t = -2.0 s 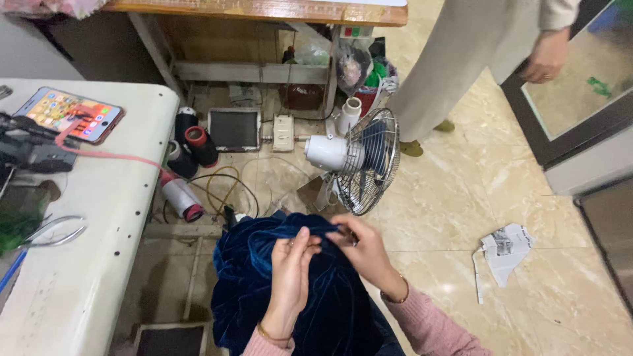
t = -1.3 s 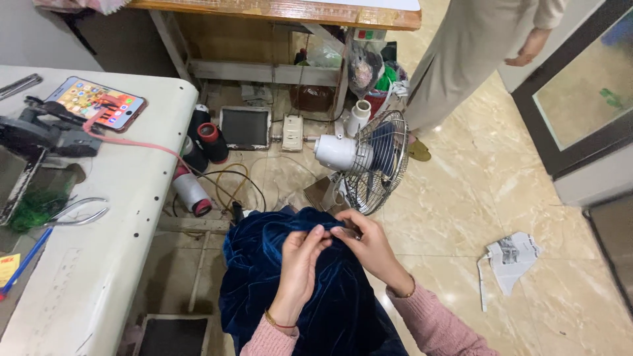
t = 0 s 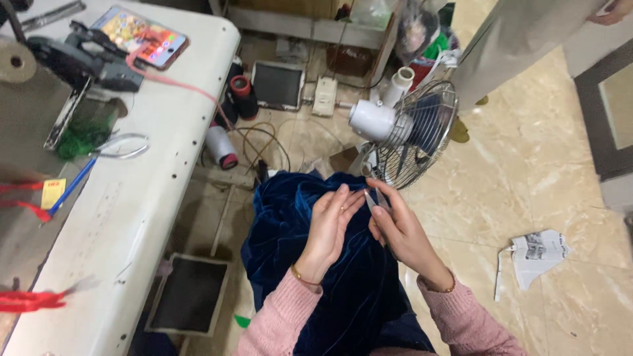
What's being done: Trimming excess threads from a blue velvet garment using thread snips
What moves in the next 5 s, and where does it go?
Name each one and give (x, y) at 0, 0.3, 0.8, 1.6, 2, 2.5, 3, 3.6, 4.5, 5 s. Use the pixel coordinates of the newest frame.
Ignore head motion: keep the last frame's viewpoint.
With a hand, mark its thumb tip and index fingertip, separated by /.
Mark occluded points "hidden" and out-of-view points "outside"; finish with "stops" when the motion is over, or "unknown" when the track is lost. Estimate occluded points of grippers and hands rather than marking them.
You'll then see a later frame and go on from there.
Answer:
blue velvet garment: (321, 257) (320, 259) (322, 257) (330, 244) (329, 244) (328, 245) (327, 244) (329, 243) (333, 244) (333, 248)
metal thread snips: (381, 209) (376, 208) (377, 208) (385, 208) (382, 207) (382, 201) (382, 202) (395, 194) (391, 210) (402, 211)
left hand: (345, 187)/(349, 199) (345, 186)/(351, 198) (349, 190)/(350, 203) (348, 200)/(350, 207) (346, 199)/(350, 207) (350, 198)/(353, 205) (352, 208)/(351, 208) (349, 201)/(349, 209) (357, 205)/(359, 193) (362, 205)/(364, 195)
right hand: (378, 208)/(369, 180) (373, 207)/(367, 175) (373, 207)/(368, 176) (364, 204)/(368, 203) (361, 206)/(364, 197) (366, 203)/(365, 203) (360, 205)/(363, 187) (381, 193)/(376, 191) (365, 212)/(368, 195) (383, 203)/(374, 203)

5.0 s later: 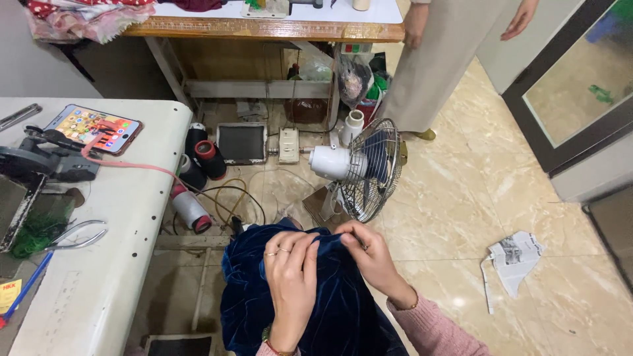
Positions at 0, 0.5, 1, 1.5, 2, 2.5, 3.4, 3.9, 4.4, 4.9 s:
blue velvet garment: (300, 292) (299, 290) (300, 286) (306, 298) (299, 305) stops
metal thread snips: (362, 242) (369, 240) (364, 238) (384, 213) (356, 242) (339, 242) stops
left hand: (318, 245)/(318, 235) (332, 258)/(328, 251) (306, 266)/(309, 263) (313, 238)/(310, 227) (311, 230)/(314, 226) (305, 227)/(317, 233) stops
right hand: (343, 238)/(335, 239) (348, 237)/(343, 242) (340, 244)/(340, 238) (368, 199)/(367, 202) (349, 234)/(335, 208) (331, 245)/(320, 217) (339, 238)/(327, 215) (334, 244)/(318, 224) stops

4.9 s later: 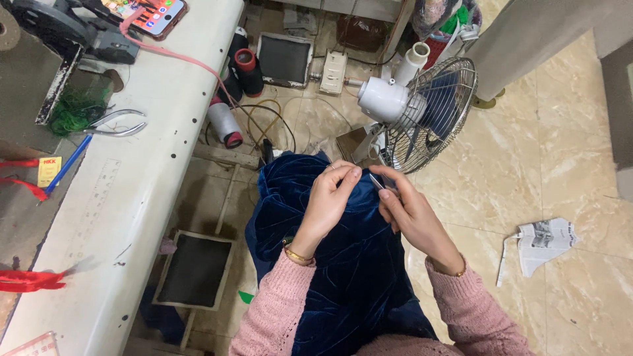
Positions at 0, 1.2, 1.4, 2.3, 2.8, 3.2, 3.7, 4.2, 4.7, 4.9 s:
blue velvet garment: (329, 245) (339, 237) (338, 237) (333, 239) (326, 245) (330, 242) (341, 234) (339, 233) stops
metal thread snips: (387, 190) (408, 175) (406, 187) (413, 195) (404, 202) (397, 194) (407, 198) (402, 194) (420, 180) (422, 182)
left hand: (359, 170)/(365, 182) (358, 173)/(365, 182) (377, 193)/(385, 179) (380, 205)/(369, 194) (361, 199)/(368, 186) (372, 208)/(353, 174) (386, 203)/(380, 212) (375, 189)/(365, 198) (353, 177)/(350, 189) (365, 181)/(363, 192)
right hand: (386, 192)/(373, 168) (395, 175)/(391, 179) (388, 185)/(380, 172) (386, 198)/(386, 191) (379, 211)/(379, 208) (381, 200)/(389, 205) (389, 200)/(392, 206) (384, 194)/(385, 181) (408, 178)/(412, 164) (404, 181)/(405, 169)

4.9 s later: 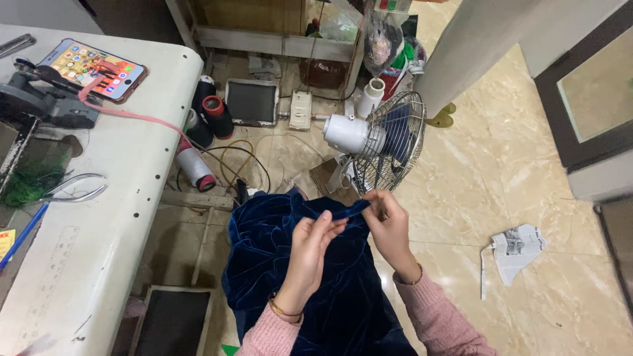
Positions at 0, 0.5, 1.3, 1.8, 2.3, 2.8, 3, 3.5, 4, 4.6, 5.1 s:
blue velvet garment: (304, 274) (303, 276) (302, 288) (302, 284) (304, 273) stops
metal thread snips: (381, 209) (384, 209) (354, 223) (347, 221) (350, 220) (345, 222) (344, 222) (346, 222) (346, 221) (357, 218) (357, 221)
left hand: (324, 216)/(325, 226) (323, 213)/(317, 225) (316, 205)/(320, 215) (322, 210)/(318, 222) (324, 214)/(317, 223) (315, 219)/(313, 224) (310, 213)/(311, 226) (312, 216)/(311, 227) (311, 214)/(311, 227) (315, 219)/(314, 225) (316, 219)/(314, 224)
right hand: (364, 209)/(363, 199) (362, 207)/(366, 200) (352, 224)/(342, 193) (344, 223)/(336, 198) (339, 224)/(327, 205) (336, 231)/(329, 204) (336, 232)/(329, 204) (336, 231)/(330, 203) (334, 229)/(329, 202) (343, 222)/(342, 213) (341, 225)/(343, 218)

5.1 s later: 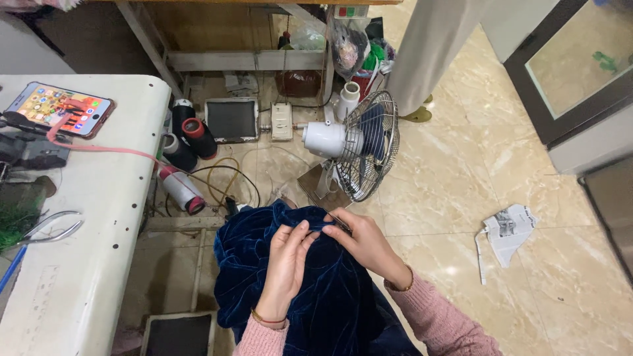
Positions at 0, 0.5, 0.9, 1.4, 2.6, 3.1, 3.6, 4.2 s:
metal thread snips: (341, 224) (339, 224) (339, 224) (338, 224) (347, 217) (344, 210) (343, 212) (347, 208)
right hand: (326, 230)/(328, 223) (327, 230)/(324, 221) (327, 230)/(324, 221) (325, 228)/(322, 221) (333, 221)/(329, 209) (331, 213)/(324, 197) (331, 215)/(323, 207) (333, 208)/(327, 206)

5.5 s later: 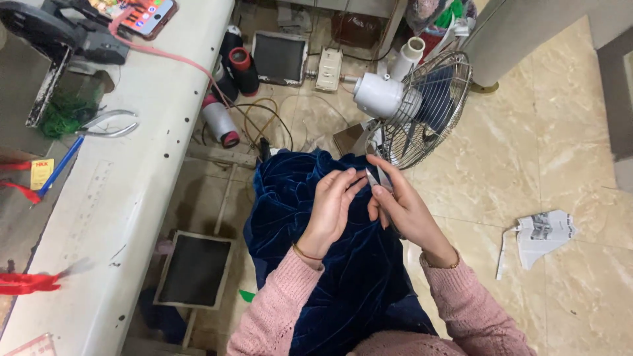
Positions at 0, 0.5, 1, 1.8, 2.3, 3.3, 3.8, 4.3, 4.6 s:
metal thread snips: (382, 185) (378, 185) (386, 175) (395, 170) (385, 212) (409, 184) (427, 165) (392, 187) (391, 188)
left hand: (352, 169)/(351, 182) (352, 169)/(359, 178) (360, 175)/(366, 185) (355, 176)/(356, 188) (325, 167)/(328, 182) (367, 180)/(371, 185) (362, 164)/(370, 168) stops
right hand: (379, 187)/(371, 156) (373, 188)/(366, 158) (363, 182)/(366, 165) (382, 167)/(380, 172) (368, 201)/(379, 218) (388, 178)/(387, 171) (419, 165)/(419, 146) (388, 190)/(381, 159) (386, 193)/(380, 161)

